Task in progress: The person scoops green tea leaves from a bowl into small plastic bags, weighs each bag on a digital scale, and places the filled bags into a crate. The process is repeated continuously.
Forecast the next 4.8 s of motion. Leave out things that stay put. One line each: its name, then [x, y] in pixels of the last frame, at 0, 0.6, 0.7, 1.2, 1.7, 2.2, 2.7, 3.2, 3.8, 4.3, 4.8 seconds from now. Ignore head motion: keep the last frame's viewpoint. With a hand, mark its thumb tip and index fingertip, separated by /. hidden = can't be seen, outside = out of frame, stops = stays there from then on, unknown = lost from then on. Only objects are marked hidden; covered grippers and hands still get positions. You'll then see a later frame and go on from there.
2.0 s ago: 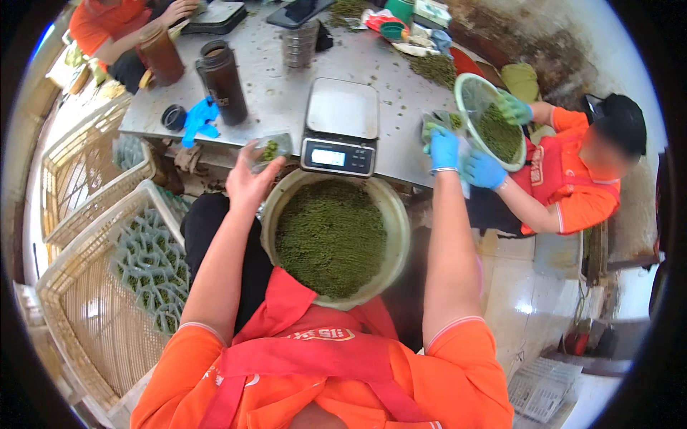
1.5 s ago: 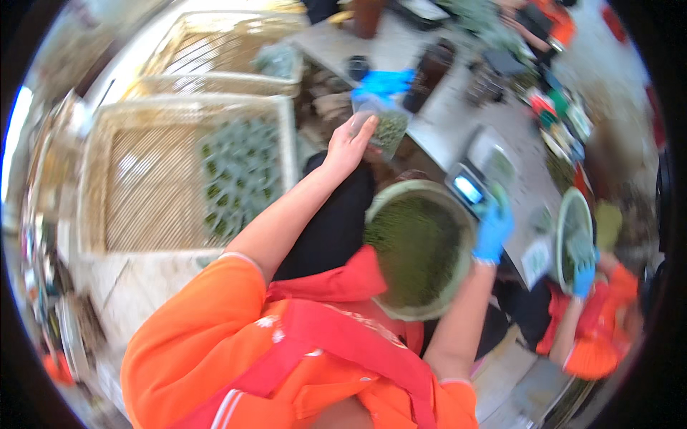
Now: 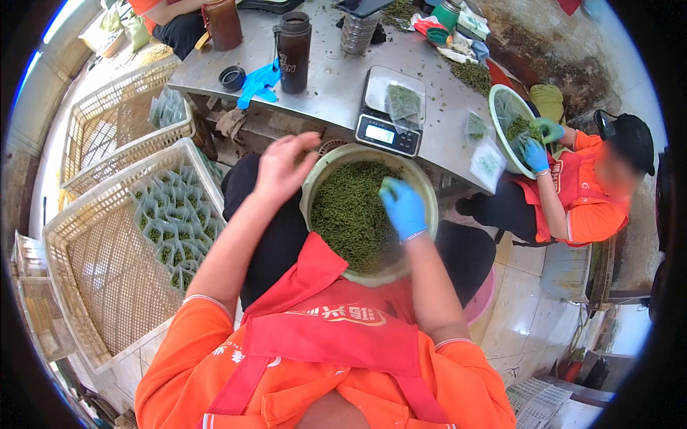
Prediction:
small plastic bag of green leaves: [404, 105] [404, 105] [404, 105] [404, 105] [404, 105] [404, 105] [404, 105] [404, 105] [402, 92] [342, 115] [344, 117]
small green sprig: [384, 189] [402, 123] [396, 143] [376, 185] [400, 128] [402, 122] [400, 120] [400, 120] hidden hidden hidden
left hand: [308, 156]/[310, 138] [348, 179]/[352, 164] [354, 182]/[359, 164] [364, 191]/[366, 184] [356, 180]/[357, 176] [357, 182]/[358, 181] [363, 196]/[362, 194] [366, 212]/[368, 200] [355, 170]/[354, 157] [335, 134]/[328, 107] [330, 137]/[330, 110]
right hand: [382, 191]/[384, 181] [396, 143]/[399, 132] [389, 158]/[394, 154] [396, 178]/[399, 173] [406, 138]/[409, 132] [399, 147]/[401, 131] [371, 194]/[371, 188] [392, 186]/[396, 174] [392, 113]/[393, 106] [342, 137]/[340, 130] [338, 140]/[333, 123]

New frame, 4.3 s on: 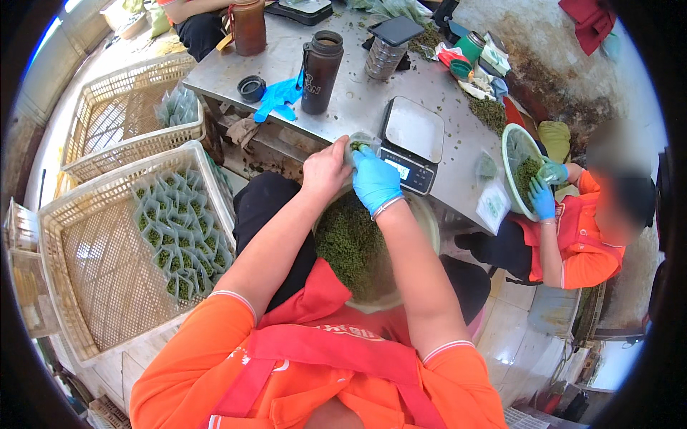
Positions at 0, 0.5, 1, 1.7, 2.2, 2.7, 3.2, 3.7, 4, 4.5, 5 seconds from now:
small plastic bag of green leaves: [362, 146] [363, 148] [346, 147] [154, 168] [126, 200] hidden hidden hidden hidden hidden hidden
small plastic bag of green leaves: [486, 166] [486, 166] [485, 165] [412, 138] stops
small green sprig: hidden hidden hidden hidden hidden [367, 247] [377, 230] [385, 233] [372, 233] [413, 155] hidden
left hand: [351, 162]/[348, 134] [346, 165]/[350, 137] [353, 155]/[333, 136] [153, 174]/[151, 169] [128, 197]/[124, 200] [170, 174]/[159, 164] [373, 237]/[375, 224] [366, 232]/[372, 209] [363, 230]/[362, 225] [357, 221]/[357, 220] [359, 230]/[357, 226]
right hand: [358, 166]/[357, 159] [354, 169]/[350, 150] [484, 166]/[490, 163] [429, 173]/[428, 157] [413, 220]/[409, 210] [365, 249]/[372, 240] [384, 231]/[384, 225] [390, 232]/[389, 225] [376, 240]/[378, 232] [409, 197]/[408, 184] [368, 236]/[368, 232]

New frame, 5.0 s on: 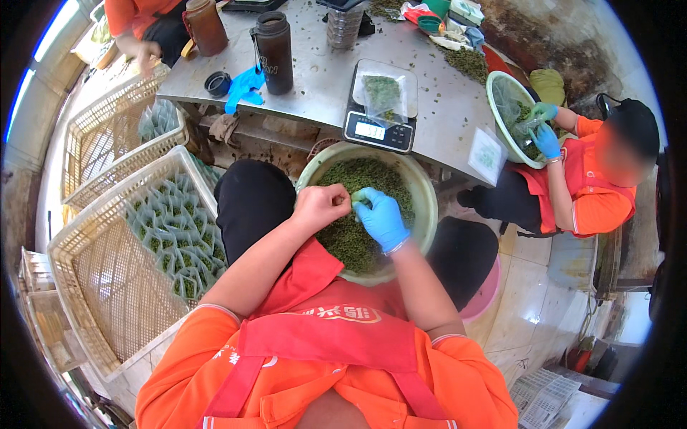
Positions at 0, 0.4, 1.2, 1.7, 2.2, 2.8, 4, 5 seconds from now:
small plastic bag of green leaves: [382, 95] [382, 95] [332, 119] [329, 125] [156, 172] [138, 227] hidden hidden
large cream plastic crate: [133, 257] [133, 257] [133, 257] [133, 257] [133, 257] [133, 257] [142, 281] [131, 259]
left hand: [346, 200]/[342, 197] [348, 180]/[338, 172] [324, 141]/[316, 114] [324, 142]/[320, 112] [161, 176]/[155, 170] [148, 225]/[133, 230] [212, 306]/[202, 306] [329, 204]/[327, 199]
right hand: [355, 205]/[354, 201] [384, 175]/[387, 160] [330, 139]/[328, 134] [330, 149]/[328, 144] [361, 223]/[353, 212] [364, 233]/[360, 221] [373, 224]/[372, 212] [425, 86]/[423, 77]

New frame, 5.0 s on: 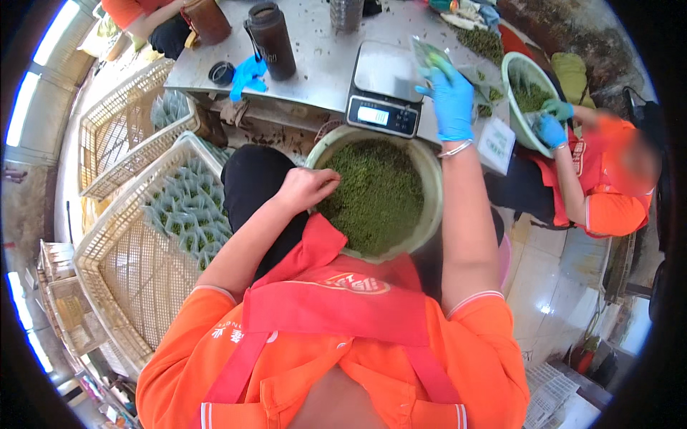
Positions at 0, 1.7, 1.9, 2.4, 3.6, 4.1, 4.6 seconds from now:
small plastic bag of green leaves: [432, 58] [391, 77] stops
small green sprig: hidden hidden hidden [398, 111] [347, 174] [361, 181] [369, 187]
left hand: [334, 187]/[333, 182] [272, 131]/[268, 119] [292, 137]/[291, 127] [337, 161]/[340, 155] [345, 171]/[349, 176] [356, 180]/[358, 182] [364, 191]/[359, 188]
right hand: [430, 70]/[429, 59] [392, 117]/[396, 90] [393, 117]/[396, 102] [397, 117]/[402, 106] [404, 137]/[399, 128] [367, 181]/[364, 176] [374, 185]/[373, 180]

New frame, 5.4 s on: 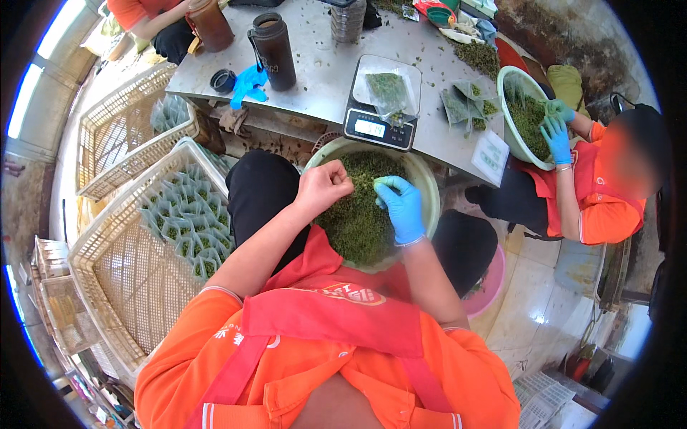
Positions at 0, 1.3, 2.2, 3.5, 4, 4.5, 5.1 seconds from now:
small plastic bag of green leaves: [388, 92] [388, 92] [388, 92] [342, 115] [338, 119] [319, 115] [147, 205]
small plastic bag of green leaves: [454, 106] [454, 106] [454, 106] [454, 106] [454, 106] [451, 104] [393, 92]
left hand: [345, 181]/[341, 182] [347, 207]/[335, 203] [323, 141]/[319, 138] [332, 136]/[323, 112] [329, 136]/[325, 109] [327, 125]/[308, 107] [156, 201]/[147, 198]
right hand: [378, 184]/[377, 181] [414, 132]/[430, 119] [491, 183]/[489, 179] [338, 137]/[336, 126] [330, 145]/[321, 127] [453, 109]/[455, 101] [414, 139]/[412, 123]

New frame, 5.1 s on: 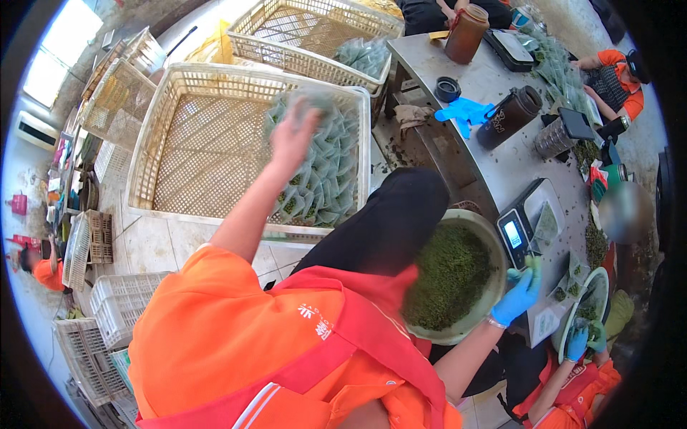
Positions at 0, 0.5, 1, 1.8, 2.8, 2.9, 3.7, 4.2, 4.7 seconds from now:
small plastic bag of green leaves: [311, 107] [276, 142] hidden hidden hidden hidden hidden hidden hidden
small plastic bag of green leaves: [545, 227] [545, 227] [545, 227] [545, 227] [545, 227] [545, 227] [502, 197] [495, 202] [493, 196]
left hand: [317, 111]/[306, 100] [286, 147]/[264, 141] [426, 210]/[437, 201] [460, 268]/[459, 266] [463, 253]/[463, 247] [481, 219]/[477, 213] [483, 211]/[491, 186] [482, 207]/[496, 187] [488, 212]/[492, 179]
right hand: [527, 269]/[535, 257] [465, 276]/[472, 264] [439, 274]/[443, 273] [477, 278]/[481, 271] [502, 274]/[507, 263] [505, 273]/[510, 263] [494, 218]/[497, 209] [486, 223]/[492, 205] [508, 233]/[522, 212]

